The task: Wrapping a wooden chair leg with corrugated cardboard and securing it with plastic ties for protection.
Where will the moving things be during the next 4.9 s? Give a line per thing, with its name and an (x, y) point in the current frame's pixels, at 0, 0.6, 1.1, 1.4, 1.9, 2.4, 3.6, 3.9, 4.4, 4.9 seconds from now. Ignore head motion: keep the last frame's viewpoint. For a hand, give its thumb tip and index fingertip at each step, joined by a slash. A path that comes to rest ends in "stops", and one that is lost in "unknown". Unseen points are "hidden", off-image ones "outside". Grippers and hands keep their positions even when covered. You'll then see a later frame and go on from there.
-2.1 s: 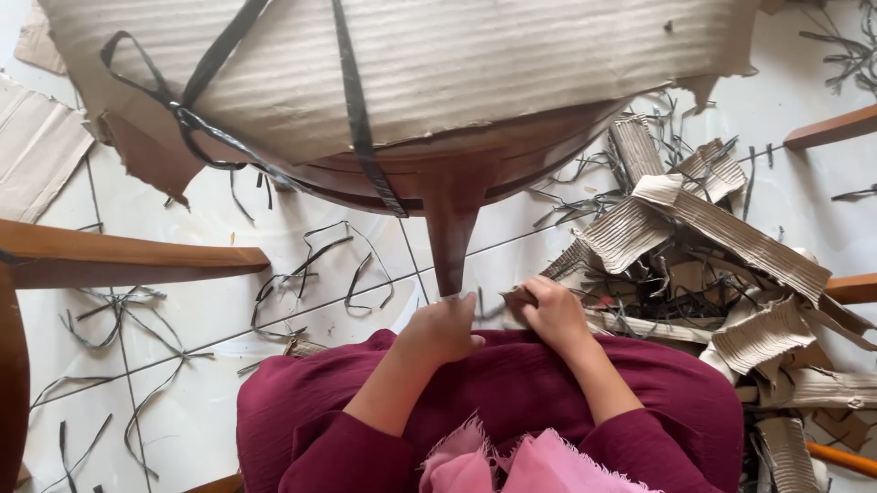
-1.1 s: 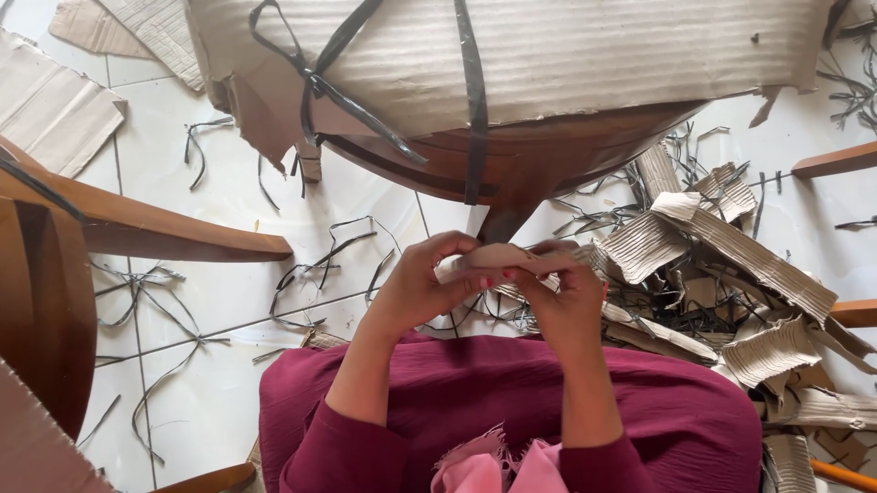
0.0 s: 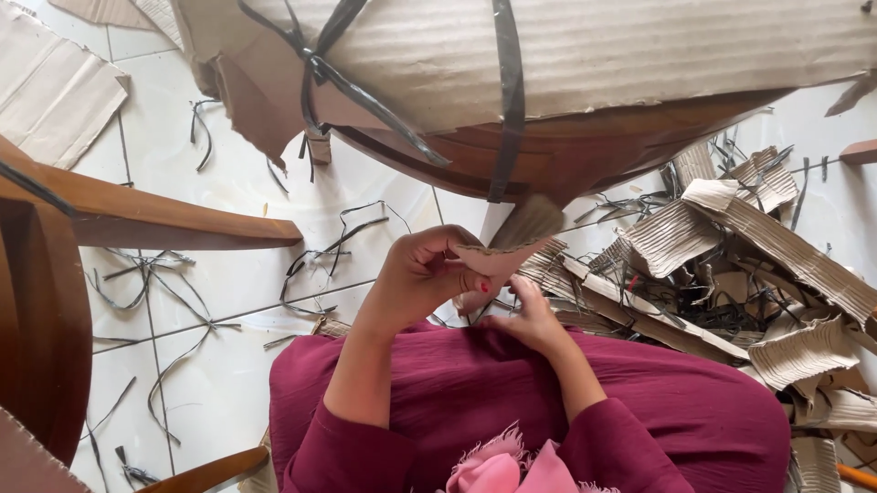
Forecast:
corrugated cardboard strip: (504, 255) (518, 291) (536, 274) (448, 282) (500, 256) (501, 248) stops
black plastic tie: hidden hidden hidden hidden hidden hidden (540, 293) (534, 287) (579, 214) (570, 224)
left hand: (490, 283)/(481, 267) (489, 312)/(480, 304) (507, 286)/(502, 279) (472, 284)/(483, 264) (479, 269)/(466, 257) (467, 309)/(451, 286) (551, 321)/(540, 335) (485, 288)/(484, 315) (487, 244)/(473, 182) (496, 210)/(507, 195)
right hand: (482, 322)/(498, 279) (485, 328)/(496, 317) (473, 313)/(489, 298) (469, 309)/(488, 292) (489, 279)/(506, 282) (581, 292)/(584, 269) (592, 289)/(539, 278) (587, 284)/(574, 300) (592, 225)/(579, 218) (539, 229)/(540, 198)

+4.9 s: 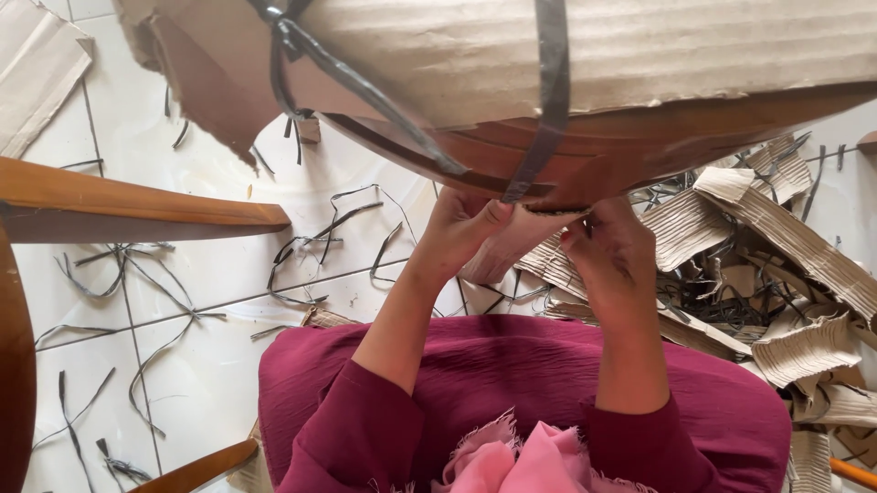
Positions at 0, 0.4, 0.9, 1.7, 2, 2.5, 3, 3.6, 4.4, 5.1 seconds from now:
corrugated cardboard strip: (510, 244) (505, 246) (544, 220) (502, 241) (503, 241) (518, 235) (548, 218) stops
black plastic tie: (588, 226) (569, 234) (542, 245) (457, 216) (428, 206) (494, 233) (542, 233) (617, 247) (574, 238) (593, 231)
left hand: (507, 208)/(517, 191) (516, 207)/(507, 183) (526, 234)/(517, 226) (499, 199)/(471, 169) (451, 172)/(463, 194) (449, 271)/(479, 265) (571, 290)/(574, 269) (585, 282)/(593, 247) (568, 282)/(582, 277) (561, 278)/(573, 275)
right hand: (554, 231)/(557, 197) (532, 228)/(550, 203) (521, 217)/(580, 203) (513, 225)/(575, 176) (517, 227)/(571, 184) (548, 231)/(631, 168) (564, 232)/(591, 227) (566, 314)/(579, 293) (573, 246)/(587, 240) (586, 246)/(590, 244)

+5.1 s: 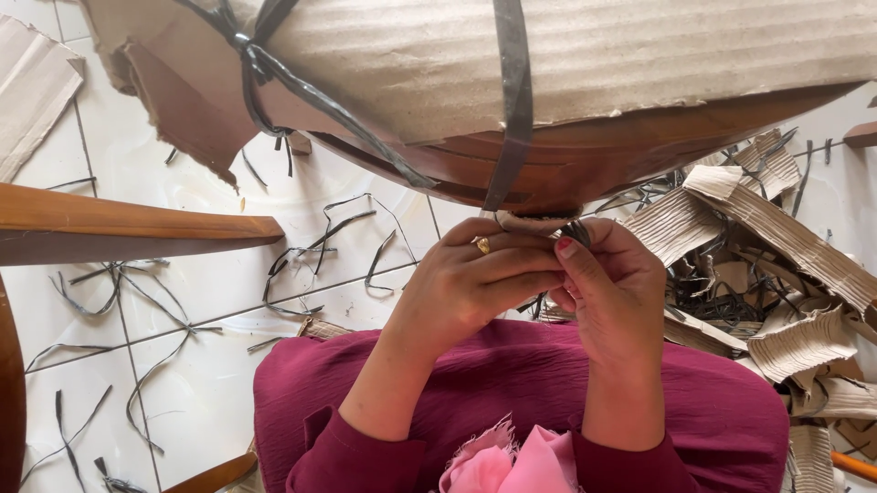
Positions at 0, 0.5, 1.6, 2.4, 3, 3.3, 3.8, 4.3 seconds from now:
black plastic tie: (574, 233) (595, 216) (539, 231) (509, 232) (514, 231) (516, 227) (541, 230) (553, 220)
left hand: (544, 280)/(554, 277) (546, 268)/(559, 264) (517, 304)/(543, 299) (529, 295)/(478, 233) (504, 259)/(473, 225) (496, 240)/(474, 238) (538, 285)/(535, 269) (546, 269)/(547, 264)
right hand: (569, 247)/(573, 245) (610, 226)/(608, 238) (559, 244)/(555, 250) (543, 214)/(545, 228) (552, 214)/(549, 230) (552, 212)/(554, 229) (554, 221)/(557, 225) (585, 230)/(586, 231)

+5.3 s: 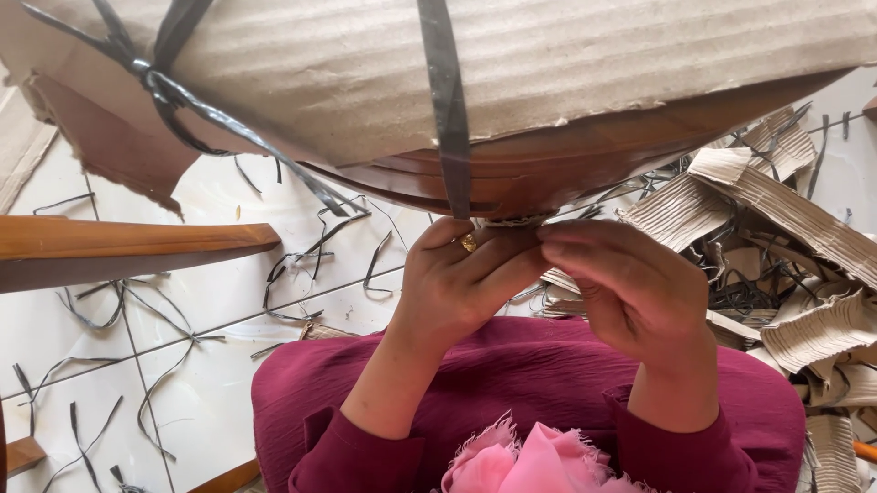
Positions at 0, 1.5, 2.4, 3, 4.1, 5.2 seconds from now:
knotted gray-black plastic tie: hidden hidden hidden hidden (541, 271) (552, 315)
left hand: (530, 243)/(543, 247) (520, 240)/(504, 247) (493, 243)/(483, 254) (531, 349)/(538, 304) (552, 326)/(569, 268) (560, 329)/(572, 315)
right hand: (571, 259)/(557, 247) (555, 237)/(550, 247) (593, 226)/(627, 185) (576, 275)/(578, 259) (556, 324)/(573, 277) (609, 333)/(626, 314)

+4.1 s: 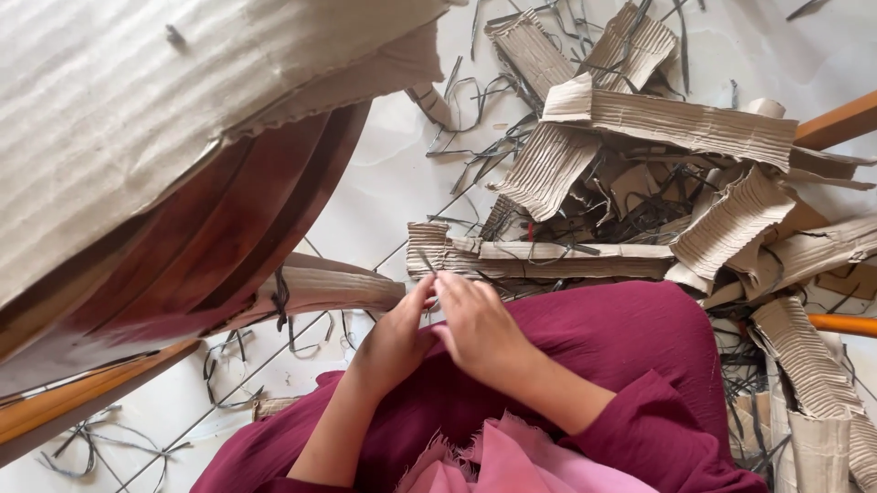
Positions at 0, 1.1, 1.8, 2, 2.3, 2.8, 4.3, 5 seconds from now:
knotted gray-black plastic tie: (430, 271) (456, 309) (452, 279) (444, 283) (465, 306) (457, 308) stops
black plastic tie: (584, 249) (584, 249) (584, 249) (584, 249) (584, 249) (566, 250) (419, 273) (412, 279)
left hand: (433, 334)/(429, 271) (440, 335)/(451, 314) (425, 322)/(437, 276) (419, 306)/(421, 294) (427, 322)/(429, 320) (428, 341)/(439, 313) (325, 358)/(329, 332) (340, 331)/(359, 319)
right hand: (437, 330)/(436, 279) (513, 307)/(528, 280) (454, 348)/(445, 297) (454, 336)/(441, 308) (473, 293)/(481, 289) (584, 254)/(580, 250) (421, 279)/(421, 277) (431, 256)/(422, 262)

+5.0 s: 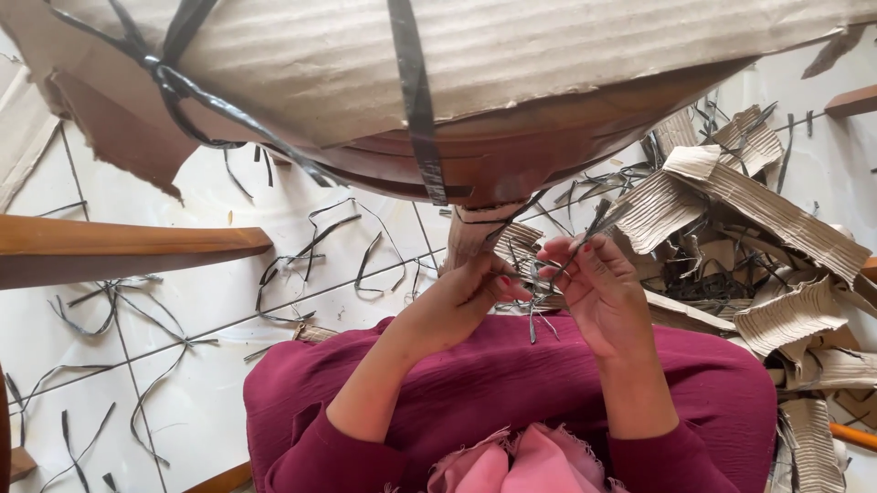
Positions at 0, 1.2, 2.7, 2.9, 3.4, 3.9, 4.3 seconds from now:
black plastic tie: (567, 260) (556, 267) (549, 216) (543, 216) (547, 209) (433, 219) (494, 261)
left hand: (507, 279)/(516, 277) (493, 273)/(492, 262) (462, 186)/(479, 190) (447, 177)/(456, 172) (461, 180)/(470, 182) (416, 224)/(424, 221) (483, 259)/(488, 243)
right hand: (591, 246)/(579, 249) (592, 247)/(573, 249) (524, 202)/(525, 213) (514, 205)/(523, 231) (522, 197)/(527, 224) (521, 210)/(523, 226) (504, 279)/(497, 276)

